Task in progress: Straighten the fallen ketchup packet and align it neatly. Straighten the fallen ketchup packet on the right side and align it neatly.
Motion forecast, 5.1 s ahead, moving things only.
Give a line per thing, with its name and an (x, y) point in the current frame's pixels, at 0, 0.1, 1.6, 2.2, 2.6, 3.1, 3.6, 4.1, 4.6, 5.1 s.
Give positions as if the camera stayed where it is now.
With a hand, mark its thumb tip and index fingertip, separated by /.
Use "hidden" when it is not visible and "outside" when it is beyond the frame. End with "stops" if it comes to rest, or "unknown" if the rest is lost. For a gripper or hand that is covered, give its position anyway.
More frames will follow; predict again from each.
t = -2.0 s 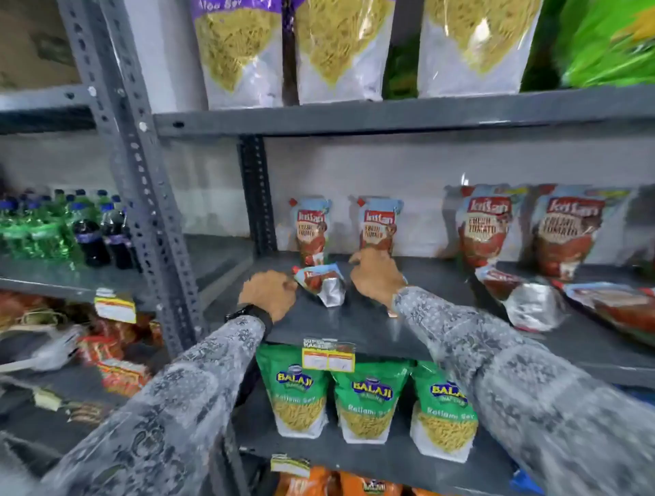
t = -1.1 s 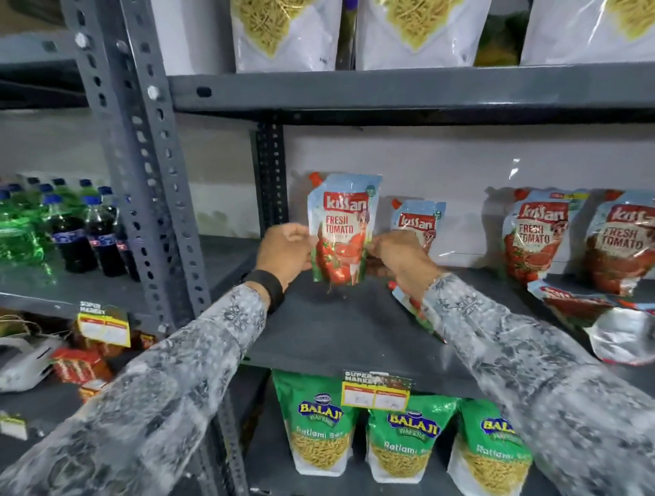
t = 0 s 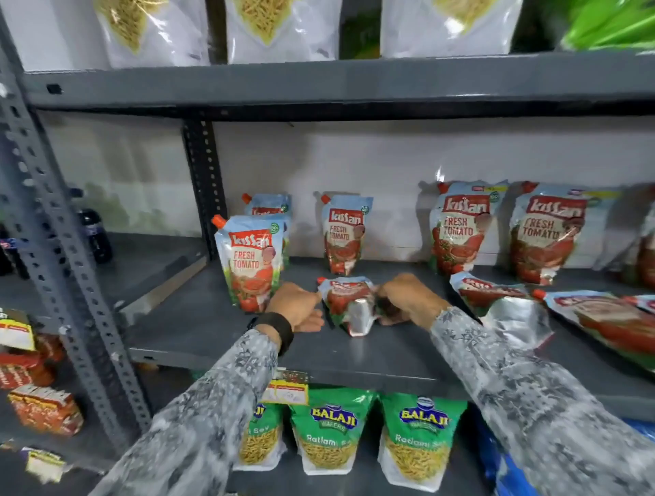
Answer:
small Kissan ketchup pouch: (349, 303) (354, 302) (356, 267) stops
large Kissan ketchup pouch: (501, 308) (501, 308) (501, 308) (500, 314) (495, 228) (473, 263) (479, 262) stops
large Kissan ketchup pouch: (606, 324) (606, 324) (606, 324) (606, 324) (606, 324) (606, 324) (606, 324) (607, 335) (616, 248) (596, 267)
left hand: (325, 295)/(321, 304) (332, 298)/(331, 303) (453, 284)/(449, 283) (474, 303)/(471, 307) (465, 238)/(458, 235) (447, 282)/(437, 269) (550, 293)/(542, 283) (634, 318)/(591, 325) (629, 257)/(614, 230) (613, 288)/(593, 250)
right hand: (371, 297)/(379, 296) (376, 300)/(374, 297) (535, 263)/(520, 258) (541, 308)/(530, 308) (528, 248)/(522, 247) (509, 286)/(493, 276) (617, 261)/(600, 254) (644, 314)/(650, 320) outside (623, 288)/(632, 250)

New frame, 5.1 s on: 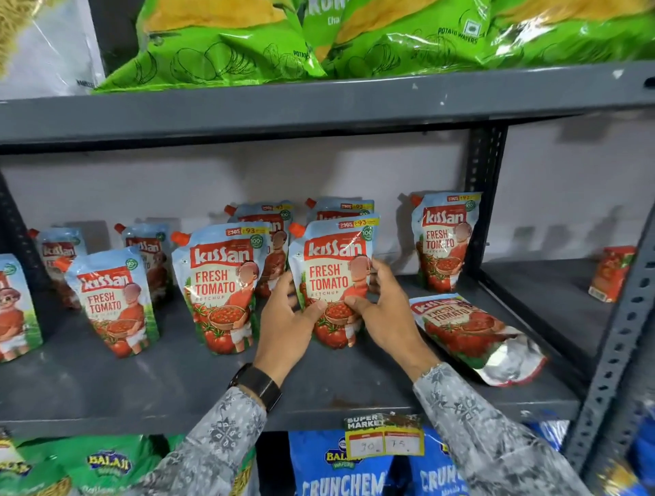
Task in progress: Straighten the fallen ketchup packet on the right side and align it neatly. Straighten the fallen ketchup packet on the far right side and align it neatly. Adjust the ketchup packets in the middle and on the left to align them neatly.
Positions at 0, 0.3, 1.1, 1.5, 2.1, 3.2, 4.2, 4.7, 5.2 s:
large Kissan ketchup pouch: (222, 286) (222, 286) (222, 286) (222, 286) (222, 286) (222, 286) (222, 286) (224, 288) (244, 289)
large Kissan ketchup pouch: (334, 280) (332, 279) (332, 279) (332, 279) (332, 279) (337, 281) (367, 290) stops
large Kissan ketchup pouch: (477, 337) (477, 337) (452, 314) (458, 269) (468, 279) (495, 283) stops
left hand: (325, 302)/(307, 267) (336, 295)/(325, 276) (454, 317)/(456, 312) (456, 293)/(440, 267) (452, 277)/(468, 281) (299, 280)/(311, 273) (286, 315)/(286, 303) (185, 288)/(191, 279) (200, 279)/(234, 287)
right hand: (350, 300)/(362, 262) (402, 284)/(410, 246) (476, 293)/(476, 290) (499, 276)/(517, 255) (516, 270)/(490, 277) (344, 289)/(361, 272) (390, 304)/(392, 324) (232, 285)/(263, 269) (245, 297)/(250, 283)

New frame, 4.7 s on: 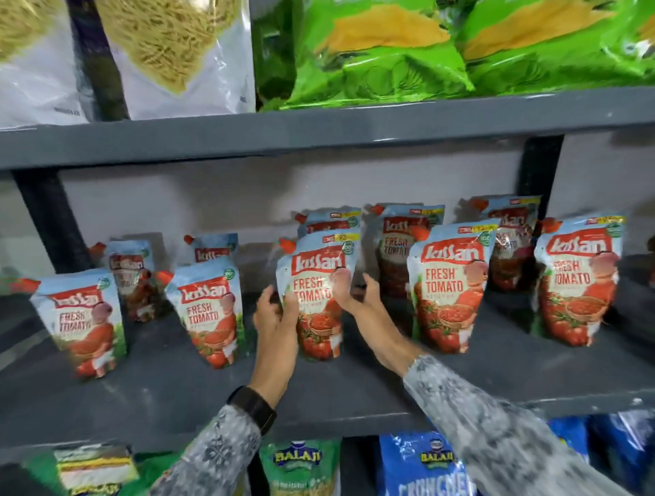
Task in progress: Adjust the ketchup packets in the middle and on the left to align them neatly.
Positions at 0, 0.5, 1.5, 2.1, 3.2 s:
small Kissan ketchup pouch: (81, 322) (81, 322) (81, 322) (81, 322) (94, 320)
small Kissan ketchup pouch: (208, 311) (208, 311) (208, 311) (203, 309) (180, 314)
large Kissan ketchup pouch: (318, 294) (336, 294) (351, 292) stops
left hand: (291, 294)/(282, 286) (297, 285)/(323, 293) (234, 337)/(228, 319) (159, 295)/(195, 298) (32, 315)/(78, 313)
right hand: (331, 290)/(352, 274) (343, 302)/(345, 288) (318, 340)/(317, 341) (212, 304)/(214, 304) (81, 331)/(107, 316)

